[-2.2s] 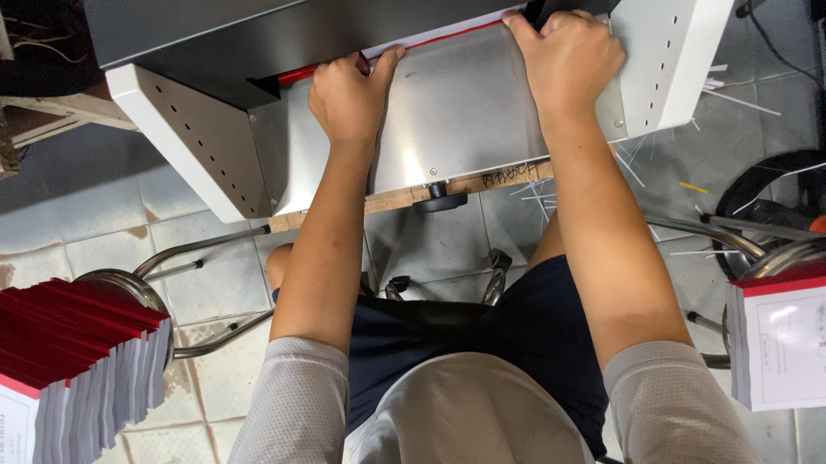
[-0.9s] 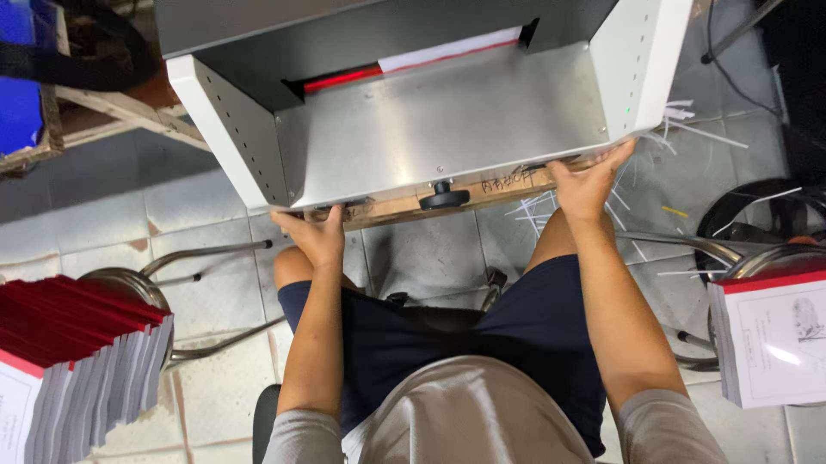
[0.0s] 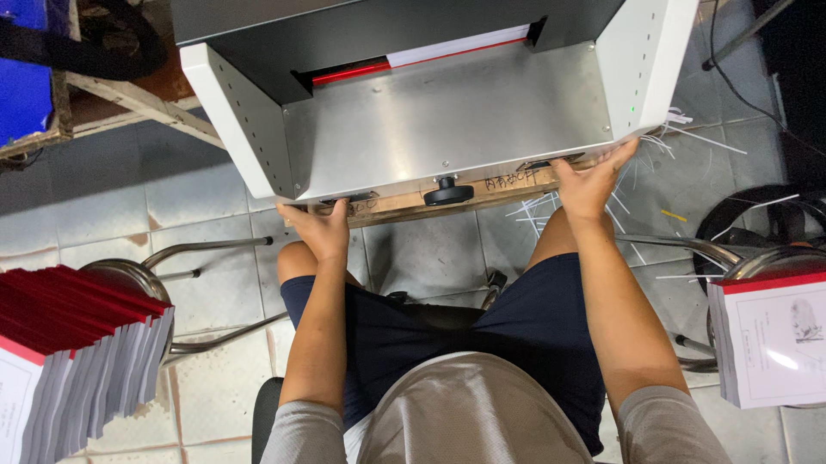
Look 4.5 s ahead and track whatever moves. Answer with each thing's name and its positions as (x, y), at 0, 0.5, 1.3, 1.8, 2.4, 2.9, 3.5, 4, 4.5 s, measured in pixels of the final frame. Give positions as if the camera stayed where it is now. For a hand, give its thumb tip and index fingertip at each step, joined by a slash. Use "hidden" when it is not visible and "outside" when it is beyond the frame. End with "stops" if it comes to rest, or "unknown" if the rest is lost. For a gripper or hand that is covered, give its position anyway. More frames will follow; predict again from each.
left hand: (343, 198)/(281, 190) (343, 197)/(285, 188) (346, 194)/(291, 188) (353, 196)/(291, 187) (351, 197)/(290, 188) (350, 200)/(291, 192) (349, 202)/(294, 193) (340, 238)/(289, 228) (465, 115)/(448, 69)
right hand: (557, 158)/(634, 131) (554, 155)/(632, 129) (554, 155)/(632, 127) (546, 162)/(631, 125) (548, 165)/(625, 126) (547, 167)/(621, 128) (547, 169)/(617, 132) (608, 181)/(636, 160) (497, 62)/(530, 32)

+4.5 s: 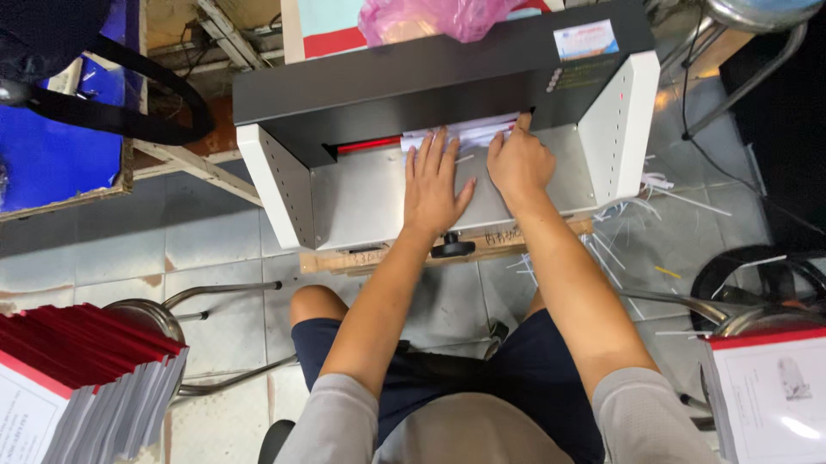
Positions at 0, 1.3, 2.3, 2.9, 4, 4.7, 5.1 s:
white booklet stack with red spine: (465, 118) (465, 118) (465, 118) (475, 120) (464, 128) (474, 192) (494, 239)
bunch of white paper trimmings: (462, 135) (479, 165) (668, 139) hidden hidden hidden hidden
left hand: (471, 179)/(456, 140) (445, 173)/(439, 135) (426, 153)/(432, 131) (451, 135)/(421, 142) (440, 144)/(400, 125) (411, 252)/(388, 245) (418, 303)/(424, 296)
right hand: (499, 133)/(528, 108) (502, 198)/(531, 132) (641, 158)/(686, 141) (723, 158)/(712, 160) (500, 134)/(503, 124) (550, 235)/(543, 233) (557, 303)/(553, 291)

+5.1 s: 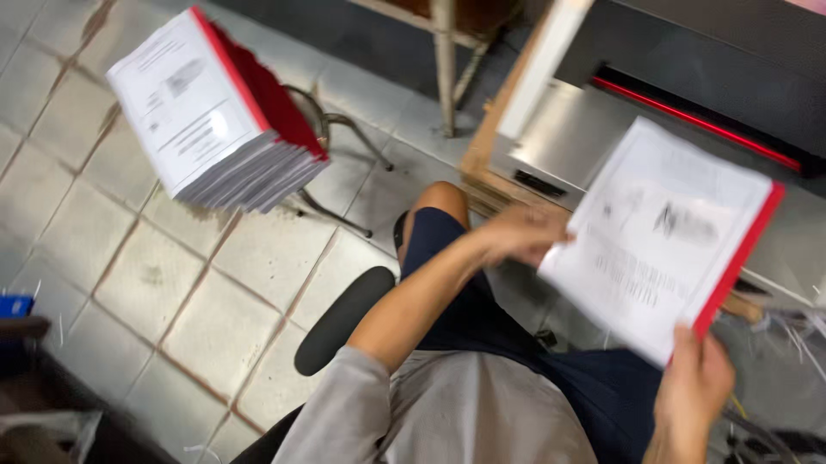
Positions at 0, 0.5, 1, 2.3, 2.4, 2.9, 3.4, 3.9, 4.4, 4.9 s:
white booklet stack with red spine: (661, 238) (258, 121) (195, 67) hidden hidden hidden hidden hidden hidden hidden
white booklet stack with red spine: hidden hidden hidden outside outside (752, 328) (755, 175) (761, 161) (795, 156) (804, 117)
left hand: (566, 239)/(565, 239) (207, 231)/(207, 204) (176, 136)/(174, 140) outside outside (665, 242)/(659, 235) (651, 200)/(645, 171) (641, 229)/(633, 169) (669, 191)/(671, 145) (720, 123)/(701, 88)
right hand: (686, 330)/(681, 320) (385, 194)/(383, 167) (266, 89)/(282, 75) outside outside (788, 411)/(786, 379) (742, 244)/(750, 232) (763, 266)/(748, 262) (767, 234)/(804, 223) (798, 164)/(818, 192)

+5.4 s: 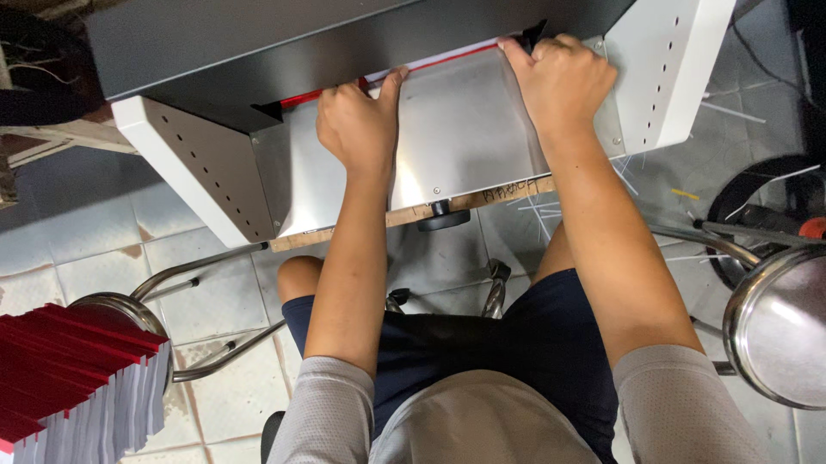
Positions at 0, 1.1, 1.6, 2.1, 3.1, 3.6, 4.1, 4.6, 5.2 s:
left hand: (407, 73)/(366, 102) (376, 177)/(332, 169) (332, 227)/(263, 226) (329, 227)/(260, 226) (329, 230)/(260, 230) (329, 231)/(257, 231) (331, 233)/(259, 233) (341, 261)/(271, 239) (356, 309)/(336, 289)
right hand: (504, 49)/(544, 71) (542, 151)/(589, 130) (566, 179)/(649, 152) (568, 173)/(650, 153) (565, 176)/(648, 153) (562, 178)/(642, 148) (560, 182)/(642, 155) (583, 205)/(641, 156) (591, 240)/(593, 218)

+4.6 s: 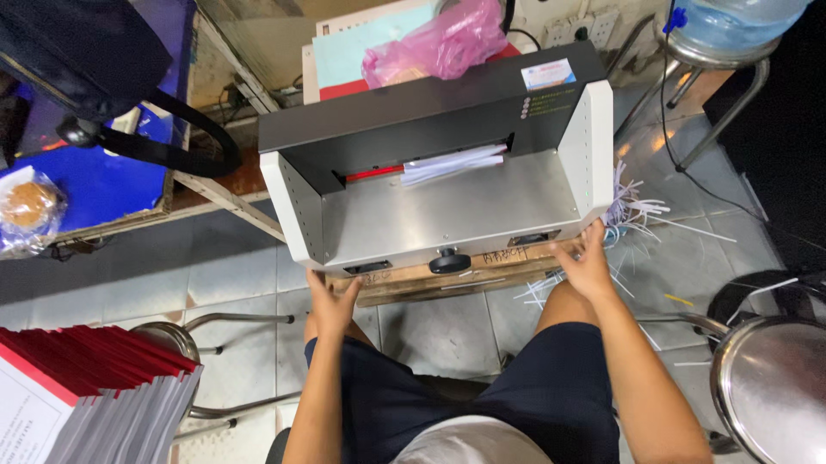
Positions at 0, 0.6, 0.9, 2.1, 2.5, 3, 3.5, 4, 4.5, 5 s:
bunch of white paper trimmings: (452, 166) (452, 166) (452, 166) (444, 170) (450, 173) (444, 178) (470, 206) (598, 271) hidden hidden
left hand: (362, 279)/(313, 256) (369, 321)/(355, 305) (375, 332)/(367, 320) (447, 198)/(443, 177) (452, 187)/(445, 165) (455, 194)/(445, 155) (474, 209)/(478, 195) (560, 287)/(576, 263) (412, 184)/(393, 173) (403, 167)/(384, 179)
right hand: (551, 245)/(586, 209) (564, 280)/(565, 265) (556, 300)/(559, 285) (480, 154)/(491, 151) (478, 153)/(492, 158) (457, 180)/(472, 159) (497, 215)/(519, 192) (620, 250)/(600, 258) (713, 142)/(729, 135) (499, 178)/(499, 183)

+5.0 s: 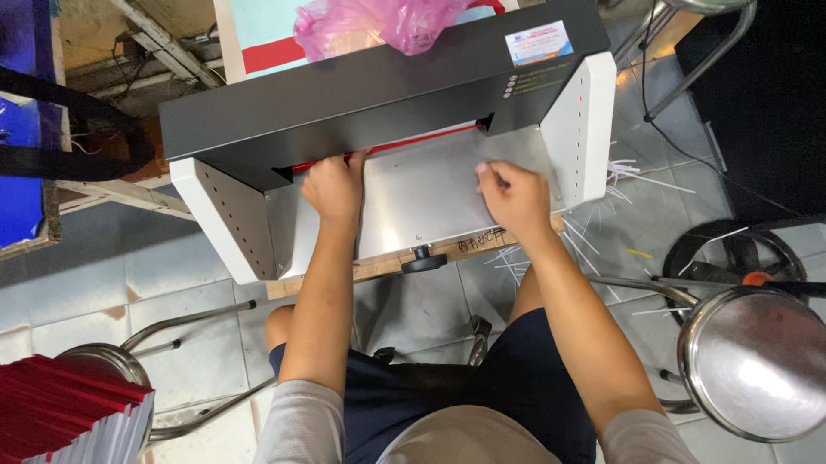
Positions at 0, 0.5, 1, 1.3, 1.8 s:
white booklet stack with red spine: (419, 137) (412, 139) (384, 175) (414, 216) (307, 348)
left hand: (363, 149)/(341, 163) (377, 160)/(371, 160) (358, 249)/(346, 226) (369, 284)/(353, 271) outside
right hand: (480, 167)/(480, 170) (450, 145)/(456, 129) (462, 211)/(457, 210) (470, 247)/(467, 233) (374, 323)/(368, 296)

